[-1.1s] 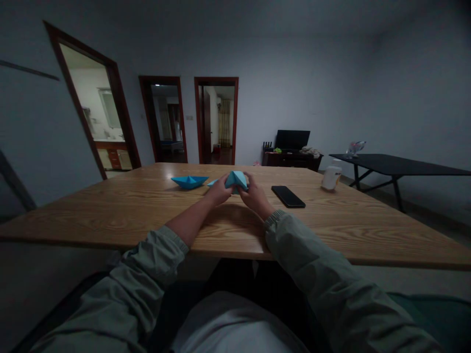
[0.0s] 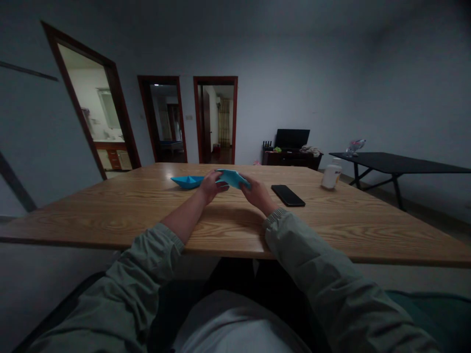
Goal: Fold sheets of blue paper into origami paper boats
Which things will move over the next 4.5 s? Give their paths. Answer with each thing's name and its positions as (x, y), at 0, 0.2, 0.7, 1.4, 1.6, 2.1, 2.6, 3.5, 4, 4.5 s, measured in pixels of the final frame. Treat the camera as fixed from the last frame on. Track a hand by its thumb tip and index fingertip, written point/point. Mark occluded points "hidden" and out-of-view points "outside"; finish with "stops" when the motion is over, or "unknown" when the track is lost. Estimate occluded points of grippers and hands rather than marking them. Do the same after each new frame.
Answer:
light blue origami paper: (233, 178) (231, 178) (234, 186) (237, 186) (237, 184) (237, 200) (237, 199) (236, 193) (238, 194) (239, 188)
left hand: (223, 172)/(224, 172) (224, 172)/(226, 171) (237, 185)/(234, 177) (232, 184)/(230, 184) (223, 183)/(226, 179) (225, 208)/(226, 205) (225, 207)/(225, 196) (226, 187)/(221, 188) stops
right hand: (241, 184)/(237, 174) (236, 188)/(234, 183) (237, 184)/(238, 178) (244, 182)/(246, 182) (251, 181)/(249, 179) (251, 204)/(251, 204) (251, 205)/(249, 201) (253, 190)/(254, 189) (254, 190)/(254, 189) (256, 182)/(260, 186)

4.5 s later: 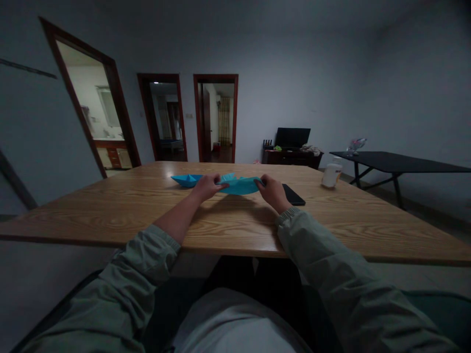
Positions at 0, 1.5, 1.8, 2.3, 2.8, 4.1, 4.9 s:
light blue origami paper: (239, 186) (228, 180) (230, 179) (233, 180) (232, 174) (235, 187) (228, 210)
left hand: (229, 185)/(218, 185) (224, 171)/(227, 171) (231, 179)/(238, 174) (228, 178)/(234, 173) (204, 161)/(204, 164) (204, 172)/(203, 173) (202, 192)/(201, 189)
right hand: (256, 181)/(260, 184) (233, 181)/(239, 173) (231, 184)/(240, 172) (243, 181)/(240, 177) (256, 169)/(261, 167) (268, 167)/(267, 165) (257, 192)/(259, 192)

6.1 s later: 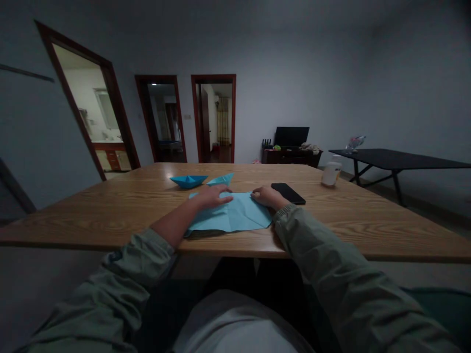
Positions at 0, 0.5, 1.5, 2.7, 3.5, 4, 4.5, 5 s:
right hand: (252, 196)/(254, 194) (259, 194)/(258, 197) (256, 200)/(256, 198) (267, 204)/(261, 199) (243, 195)/(251, 189) (245, 195)/(255, 188) stops

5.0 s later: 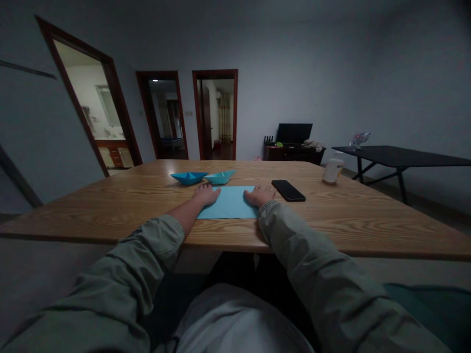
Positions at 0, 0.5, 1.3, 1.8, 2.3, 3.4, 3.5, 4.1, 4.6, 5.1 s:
light blue paper boat: (220, 178) (219, 178) (231, 168) (234, 171) (235, 170) (232, 169) (233, 168) (234, 166) (234, 165) (229, 168)
left hand: (220, 189)/(210, 187) (211, 183)/(208, 176) (215, 170)/(213, 168) (222, 167)/(218, 158) (231, 171)/(233, 170) (222, 162)/(228, 166) (221, 162)/(230, 166) (229, 168)/(223, 160) (231, 174)/(222, 155) (224, 171)/(223, 160)
right hand: (247, 191)/(258, 185) (247, 190)/(255, 185) (254, 165)/(250, 165) (246, 166)/(241, 168) (241, 167)/(238, 171) (241, 171)/(238, 173) (239, 172)/(240, 173) (239, 168)/(242, 177) (238, 174)/(236, 173) (248, 167)/(251, 156)

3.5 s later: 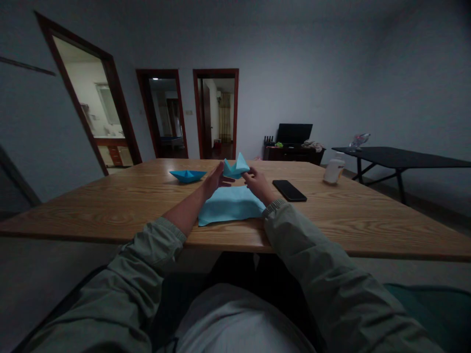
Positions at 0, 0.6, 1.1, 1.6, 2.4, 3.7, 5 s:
light blue paper boat: (235, 168) (237, 166) (237, 165) (232, 168) (234, 175) (235, 174) (226, 162)
left hand: (223, 162)/(232, 166) (231, 168)/(225, 159) (233, 174)/(224, 155) (226, 171)/(225, 159) (225, 163)/(232, 171) (233, 170)/(230, 167) (218, 159)/(213, 159)
right hand: (241, 172)/(242, 173) (241, 168)/(244, 177) (241, 173)/(239, 172) (250, 167)/(254, 155) (236, 177)/(235, 170) (234, 175)/(235, 165) (248, 162)/(247, 166)

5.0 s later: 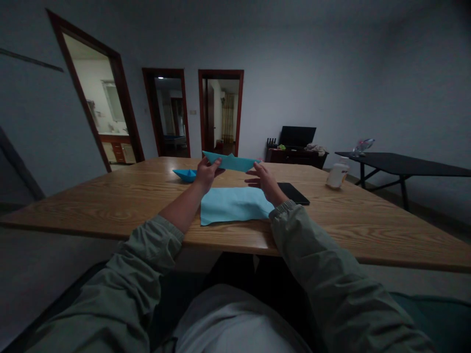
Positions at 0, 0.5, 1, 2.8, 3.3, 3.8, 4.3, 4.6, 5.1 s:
light blue paper boat: (231, 163) (241, 167) (240, 170) (240, 178) (241, 166) (240, 167) (239, 172) (240, 170) (235, 173)
left hand: (223, 159)/(218, 159) (233, 170)/(230, 167) (237, 176)/(235, 177) unknown
right hand: (253, 163)/(251, 168) (249, 167)/(248, 170) (245, 173)/(245, 176) (246, 171)/(248, 174) (253, 165)/(254, 169) (248, 169)/(248, 173) (245, 174)/(247, 170) (246, 173)/(248, 169) (239, 187)/(237, 168)

